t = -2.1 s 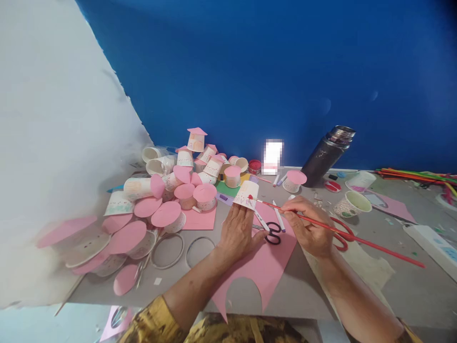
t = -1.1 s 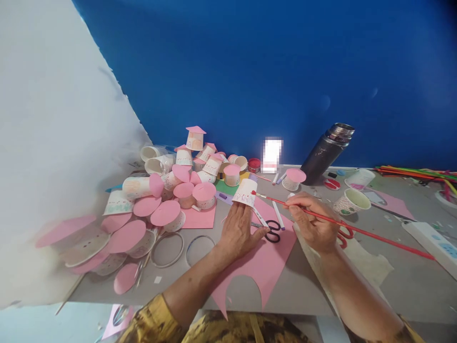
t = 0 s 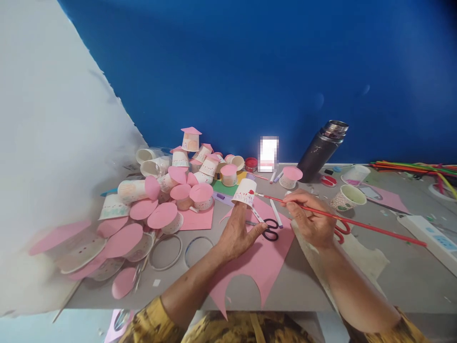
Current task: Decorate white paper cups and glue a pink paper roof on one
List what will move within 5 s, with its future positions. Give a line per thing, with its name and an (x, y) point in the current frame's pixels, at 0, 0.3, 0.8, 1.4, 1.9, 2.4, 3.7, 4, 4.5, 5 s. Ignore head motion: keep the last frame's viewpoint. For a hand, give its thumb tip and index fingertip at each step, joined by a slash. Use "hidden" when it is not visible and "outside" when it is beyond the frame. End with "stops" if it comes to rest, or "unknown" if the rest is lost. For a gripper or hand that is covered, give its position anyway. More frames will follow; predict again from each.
white paper cup with painted decoration: (245, 191) (246, 192) (246, 192) (263, 205) (266, 208) (267, 211) (270, 216) (264, 208) (246, 196) (239, 195)
long red paintbrush: (337, 218) (333, 218) (339, 220) (308, 211) (310, 210) (311, 209) (310, 208) (316, 205) (317, 207) (318, 211)
left hand: (265, 222)/(254, 200) (264, 221)/(254, 200) (261, 218)/(255, 202) (273, 241)/(276, 219) (275, 247)/(279, 219) (275, 256)/(279, 221) (279, 261)/(282, 234) (276, 254)/(277, 220) (262, 229)/(259, 202) (257, 225)/(250, 197)
right hand: (289, 202)/(283, 204) (286, 203)/(282, 207) (291, 202)/(285, 205) (281, 193)/(278, 188) (278, 198)/(274, 191) (282, 207)/(276, 191) (285, 204)/(275, 194) (291, 193)/(286, 183) (290, 187)/(286, 186) (290, 188)/(282, 186)

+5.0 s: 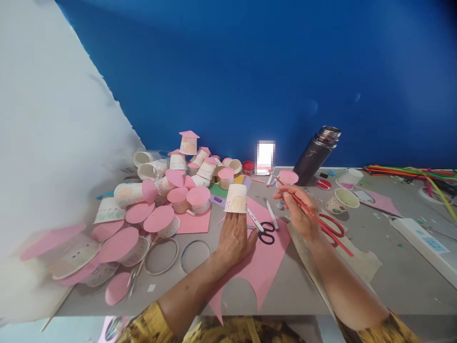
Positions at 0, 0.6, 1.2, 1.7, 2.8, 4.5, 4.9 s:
white paper cup with painted decoration: (236, 198) (237, 195) (232, 199) (222, 196) (228, 200) (234, 204) (235, 204)
long red paintbrush: (313, 214) (308, 207) (253, 170) (255, 162) hidden hidden (280, 139)
left hand: (254, 228)/(247, 200) (216, 194)/(229, 195) (215, 194)/(220, 189) (207, 192)/(212, 184) (212, 194)/(216, 192) (218, 193)/(224, 193) (219, 194)/(227, 193)
right hand: (286, 192)/(278, 189) (286, 191)/(278, 185) (255, 168)/(249, 165) (255, 158)/(250, 155) unknown

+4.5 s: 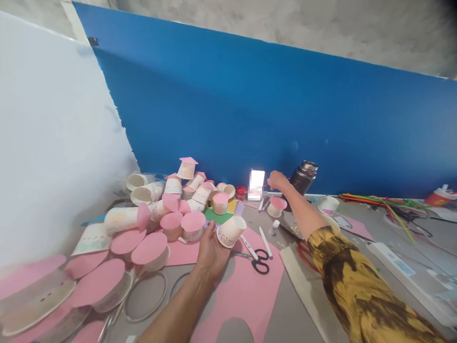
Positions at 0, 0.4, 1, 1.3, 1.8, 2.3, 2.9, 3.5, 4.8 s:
white paper cup with painted decoration: (231, 231) (232, 231) (231, 232) (232, 232) (233, 233) (236, 236) (237, 235) (241, 237) (253, 214)
long red paintbrush: hidden (271, 169) (254, 170) (246, 170) (245, 173) (229, 197) (223, 213) stops
left hand: (215, 219)/(222, 219) (217, 220)/(225, 219) (217, 220)/(223, 220) (219, 221)/(225, 220) (219, 220)/(226, 220) (224, 222)/(228, 225) (224, 224)/(230, 223) (224, 222)/(241, 221) (233, 327)/(242, 321)

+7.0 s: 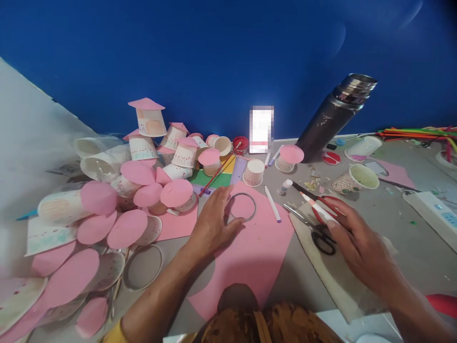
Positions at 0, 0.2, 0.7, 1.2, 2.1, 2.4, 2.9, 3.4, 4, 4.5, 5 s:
white marker with pink tip: hidden (284, 210) (254, 194) (252, 198) (254, 198) (252, 200) (249, 203) (253, 202) (197, 214) (179, 221) (183, 215)
left hand: (239, 217)/(234, 190) (235, 221)/(238, 223) (248, 242)/(251, 228) (248, 242)/(248, 225) (249, 245)/(254, 248) (250, 245)/(253, 234) (250, 244)/(254, 237) (252, 247)/(254, 233) (259, 246)/(256, 229) stops

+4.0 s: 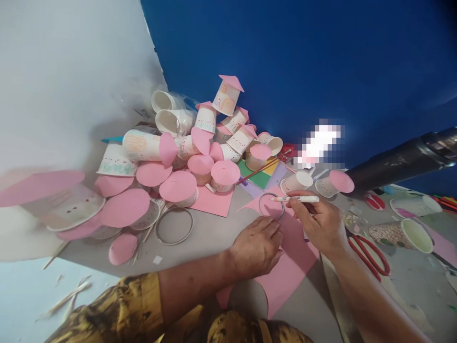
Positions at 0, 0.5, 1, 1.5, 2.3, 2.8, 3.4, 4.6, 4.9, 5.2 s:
gray metal ring: (271, 207) (268, 211) (268, 213) (270, 206) (272, 206) (273, 206) (280, 211) (286, 214) (282, 212) (280, 211)
white marker with pink tip: (298, 199) (266, 196) (258, 193) (262, 177) (281, 175) (297, 189) (313, 223) (330, 240) (360, 263) (364, 271)
left hand: (284, 253)/(284, 236) (287, 254)/(279, 236) (286, 253)/(279, 235) (287, 255)/(282, 239) (285, 255)/(279, 233) (282, 252)/(281, 235) (276, 245)/(293, 209) (270, 233)/(282, 201) (263, 214)/(273, 214) (265, 215)/(266, 219)
right hand: (291, 198)/(288, 198) (262, 196)/(266, 204) (255, 190)/(262, 198) (260, 177)/(266, 183) (277, 175)/(280, 182) (292, 188)/(293, 195) (304, 218)/(297, 219) (315, 233)/(304, 229) (343, 253)/(332, 248) (349, 263)/(338, 256)

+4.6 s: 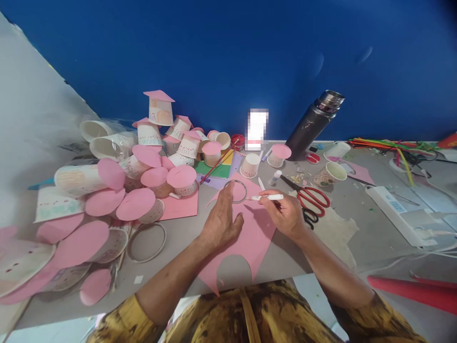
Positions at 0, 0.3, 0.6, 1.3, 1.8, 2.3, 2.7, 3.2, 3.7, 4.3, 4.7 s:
gray metal ring: (236, 191) (235, 192) (236, 192) (201, 231) (202, 229) (203, 228) (203, 228) (203, 228) hidden hidden hidden
white marker with pink tip: (268, 197) (291, 205) (296, 209) (305, 204) (322, 200) (298, 184) stops
pink paper sheet with circular cutouts: (248, 231) (248, 231) (248, 231) (248, 231) (248, 231) (248, 231) (248, 231) (238, 232) (241, 244) (248, 227) (258, 248)
left hand: (237, 214)/(236, 184) (226, 200)/(235, 197) (230, 201)/(233, 204) (193, 239)/(198, 241) (221, 250)/(219, 237) (222, 245)/(220, 232) (221, 240)/(223, 237) (208, 237)/(204, 245) (200, 243)/(196, 247) (206, 212)/(210, 212) (231, 209)/(227, 214)
right hand: (262, 198)/(258, 199) (286, 204)/(281, 204) (292, 209)/(287, 208) (307, 223)/(303, 214) (328, 216)/(322, 210) (301, 191)/(294, 189) (292, 200)/(286, 203) (276, 205)/(271, 207) (273, 191)/(269, 207) (277, 212)/(272, 213) (300, 208)/(293, 207)

